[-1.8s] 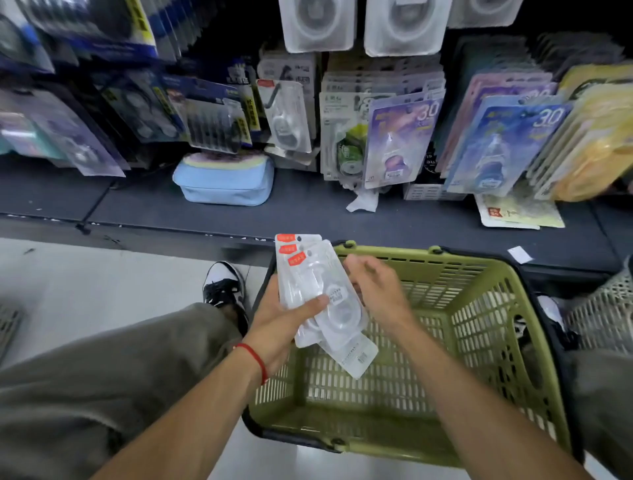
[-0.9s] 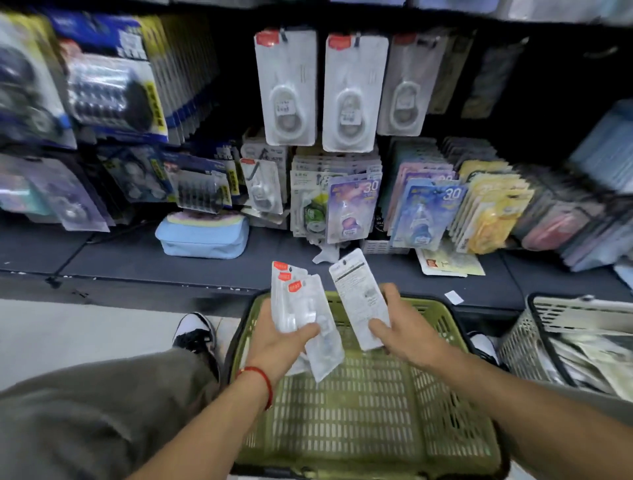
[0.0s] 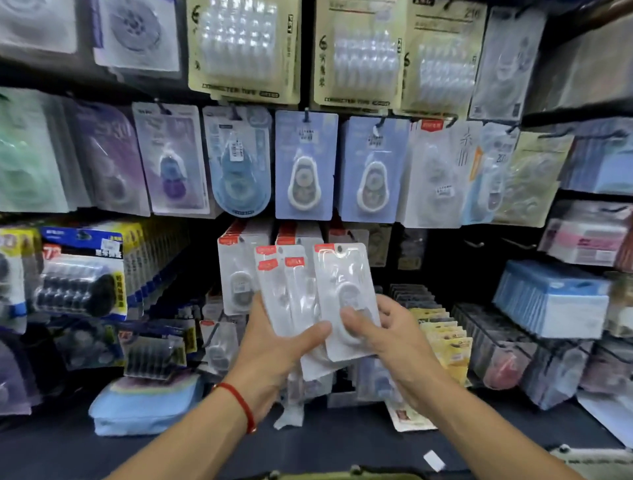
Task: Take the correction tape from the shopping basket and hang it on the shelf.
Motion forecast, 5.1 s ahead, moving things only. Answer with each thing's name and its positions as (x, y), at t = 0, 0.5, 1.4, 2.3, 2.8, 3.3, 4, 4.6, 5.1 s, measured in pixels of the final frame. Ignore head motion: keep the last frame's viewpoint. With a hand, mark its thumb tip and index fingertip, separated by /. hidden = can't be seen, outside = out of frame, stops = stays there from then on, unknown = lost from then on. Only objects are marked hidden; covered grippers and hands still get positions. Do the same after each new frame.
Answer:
green shopping basket: (346, 476) (346, 476) (346, 476) (346, 476) (346, 476) (346, 476) (346, 476) (346, 476) outside
white correction tape pack with red label: (347, 300) (360, 280) (346, 261) hidden hidden hidden hidden hidden hidden
white correction tape pack with red label: (306, 317) (294, 319) (319, 322) (352, 267) hidden hidden hidden hidden hidden
white correction tape pack with red label: (276, 300) (257, 300) (277, 311) (303, 317) (365, 283) (353, 270) hidden hidden hidden
white correction tape pack with red label: (269, 253) (249, 258) (263, 282) (270, 302) (291, 312) (304, 308) (365, 284) (354, 283) (354, 283)
left hand: (331, 333)/(296, 285) (308, 328)/(268, 286) (322, 330)/(294, 294) (316, 327)/(293, 295) (303, 338)/(292, 301) (311, 335)/(302, 308) (294, 354)/(307, 314) (302, 349)/(313, 294) outside/(222, 455)
right hand: (341, 312)/(345, 300) (365, 283)/(362, 278) (327, 329)/(335, 315) (341, 311)/(341, 307) (379, 277)/(376, 277) (346, 300)/(353, 287) (374, 276)/(375, 259) (363, 324)/(344, 282) outside/(428, 454)

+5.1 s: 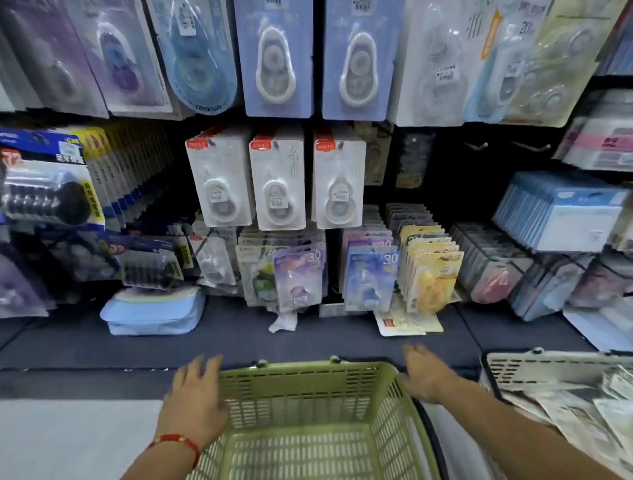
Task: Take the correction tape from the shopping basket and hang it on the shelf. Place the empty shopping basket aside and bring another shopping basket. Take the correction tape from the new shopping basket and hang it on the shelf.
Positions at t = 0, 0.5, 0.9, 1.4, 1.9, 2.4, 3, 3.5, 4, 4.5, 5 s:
green shopping basket: (312, 426) outside (100, 463) (167, 407) stops
cream shopping basket: (564, 411) (564, 411) (600, 443) outside (516, 472) (480, 452) (509, 449) stops
beige correction tape pack: hidden hidden outside outside outside outside outside (513, 349) (602, 358) (554, 339) (578, 350)
beige correction tape pack: hidden hidden hidden hidden hidden hidden (530, 420) (487, 394) (526, 375) (456, 357) (467, 378)
beige correction tape pack: hidden hidden (557, 455) (557, 455) (557, 455) (557, 455) (557, 455) (557, 455) (557, 455) (500, 448) (533, 421)
left hand: (224, 392)/(214, 345) outside outside/(254, 447) (398, 443)/(374, 433) (399, 432)/(379, 436) (361, 377)/(330, 396) (471, 370)/(444, 349) (436, 384)/(432, 372) (474, 370)/(466, 365) (453, 370)/(424, 344) (461, 385)/(442, 353)
right hand: (401, 372)/(406, 350) (343, 461)/(344, 414) (497, 444)/(517, 421) outside/(429, 455) (614, 432)/(630, 424) (552, 418)/(585, 413) (517, 372)/(534, 371) (494, 425)/(488, 401) (552, 375)/(537, 384) (469, 442)/(490, 421) (509, 431)/(478, 389)

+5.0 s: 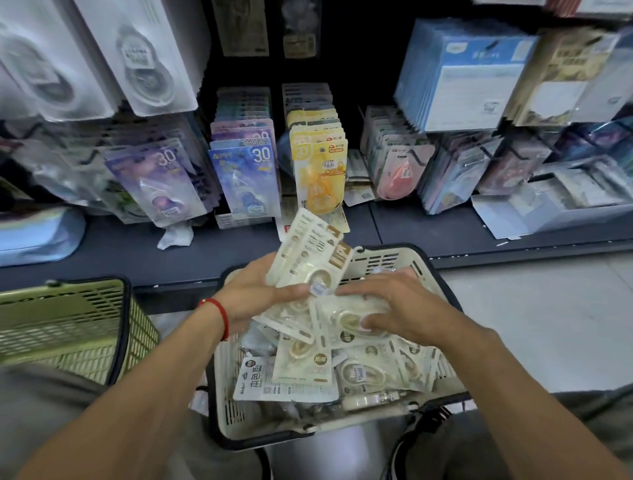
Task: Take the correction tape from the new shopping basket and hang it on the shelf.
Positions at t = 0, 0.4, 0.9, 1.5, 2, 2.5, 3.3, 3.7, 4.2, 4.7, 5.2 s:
beige correction tape pack: (292, 252) (297, 269) (294, 263) (279, 258) (254, 261) (258, 203) outside (10, 48) (64, 72) (11, 67) (48, 66)
beige correction tape pack: (309, 282) (316, 310) (318, 295) (303, 266) (269, 262) (274, 207) outside (4, 24) (52, 32) (68, 74) (93, 81)
beige correction tape pack: (351, 319) (370, 342) (375, 319) (326, 275) (304, 285) (304, 234) (45, 34) (65, 45) (106, 41) (188, 8) (219, 4)
beige correction tape pack: hidden hidden hidden hidden (374, 298) (355, 231) (218, 32) outside outside hidden hidden
left hand: (312, 288)/(306, 258) (316, 309)/(316, 283) (317, 298)/(305, 273) (339, 301)/(308, 267) (300, 286)/(287, 270) (311, 236)/(286, 212) (82, 63)/(52, 48) (96, 71)/(73, 55) (126, 81)/(115, 60) (90, 72)/(61, 63) (117, 90)/(83, 65)
right hand: (357, 324)/(334, 290) (357, 288)/(358, 282) (379, 315)/(384, 310) (338, 301)/(339, 268) (378, 318)/(386, 304) (371, 224)/(361, 225) (217, 33)/(251, 22) (246, 45)/(285, 31) (181, 78)/(192, 78) (229, 22)/(252, 32) (250, 30)/(273, 45)

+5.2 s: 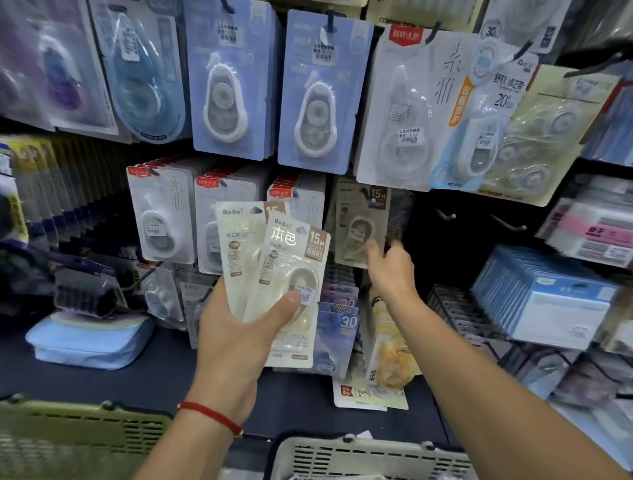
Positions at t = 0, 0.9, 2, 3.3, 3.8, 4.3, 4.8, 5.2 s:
beige correction tape pack: (238, 252) (259, 280) (298, 270) (355, 232) stops
beige correction tape pack: (289, 289) (376, 261) (359, 219) hidden hidden hidden hidden hidden
beige correction tape pack: hidden hidden hidden hidden hidden outside outside (393, 455)
left hand: (301, 296)/(273, 265) (269, 280)/(264, 278) (303, 291)/(295, 269) (295, 342)/(314, 302) outside outside outside (347, 474)/(336, 464)
right hand: (371, 236)/(380, 243) (390, 248)/(392, 249) (356, 251)/(348, 253) (364, 265)/(391, 251) outside outside outside outside

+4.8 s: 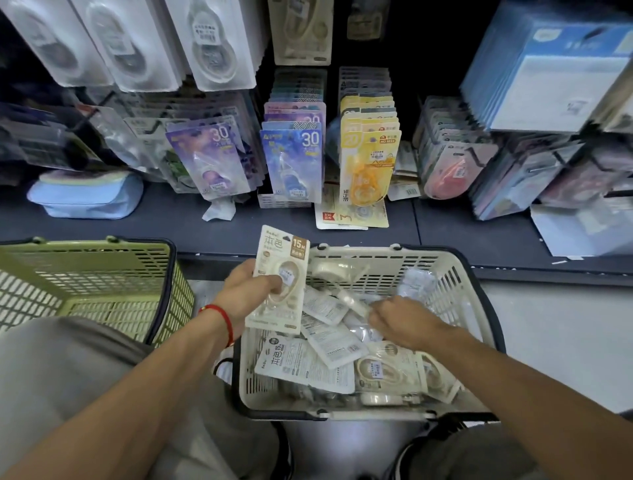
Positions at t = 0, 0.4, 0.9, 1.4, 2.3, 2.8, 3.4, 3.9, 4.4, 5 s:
beige correction tape pack: (279, 280) (293, 275) (196, 235) (201, 231) (133, 54) outside outside (157, 32) (177, 10) (273, 1)
beige correction tape pack: (356, 303) (350, 248) (237, 246) (238, 246) (224, 93) (173, 39) (214, 38) (300, 6) outside hidden
beige correction tape pack: (338, 269) (331, 273) (325, 276) (322, 271) (293, 60) (296, 9) outside hidden hidden hidden
left hand: (276, 291)/(284, 273) (304, 261)/(300, 259) (252, 257)/(228, 242) (254, 254)/(228, 240) (249, 111)/(206, 73) (197, 62)/(139, 22) (230, 61)/(183, 21) (212, 67)/(175, 25) (224, 54)/(189, 16) (260, 102)/(253, 64)
right hand: (369, 311)/(381, 322) (383, 275)/(368, 271) (353, 281)/(361, 270) (352, 261)/(348, 259) (296, 58)/(306, 58) outside/(313, 17) (270, 7)/(264, 54) outside/(320, 21) outside/(343, 22) outside/(300, 1)

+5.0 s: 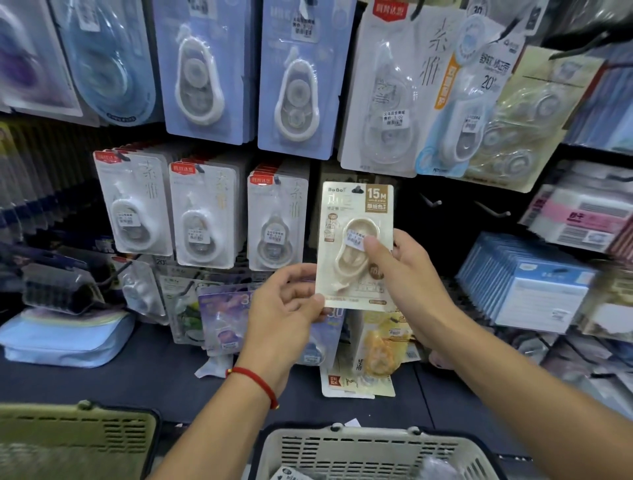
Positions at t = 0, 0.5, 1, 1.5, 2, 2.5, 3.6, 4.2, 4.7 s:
beige correction tape pack: (355, 244) (342, 221) (339, 203) (344, 228) stops
beige correction tape pack: (290, 474) (290, 474) (290, 474) (290, 474) outside (312, 437) (239, 411) (281, 348) (227, 234)
beige correction tape pack: outside outside outside outside outside outside (275, 438) (315, 389) (275, 267)
beige correction tape pack: outside outside outside outside outside outside outside (372, 398) (363, 241)
left hand: (318, 299)/(318, 271) (290, 290)/(299, 244) (278, 294)/(291, 241) (304, 387)/(324, 358) outside/(301, 472) (325, 465)/(316, 434) (295, 450)/(269, 423) (337, 399)/(316, 363) (286, 266)/(241, 234)
right hand: (366, 233)/(361, 234) (350, 228)/(368, 225) (340, 260)/(335, 221) (361, 319)/(350, 306) outside (361, 478)/outside outside (391, 393)/(379, 382) (377, 228)/(369, 240)

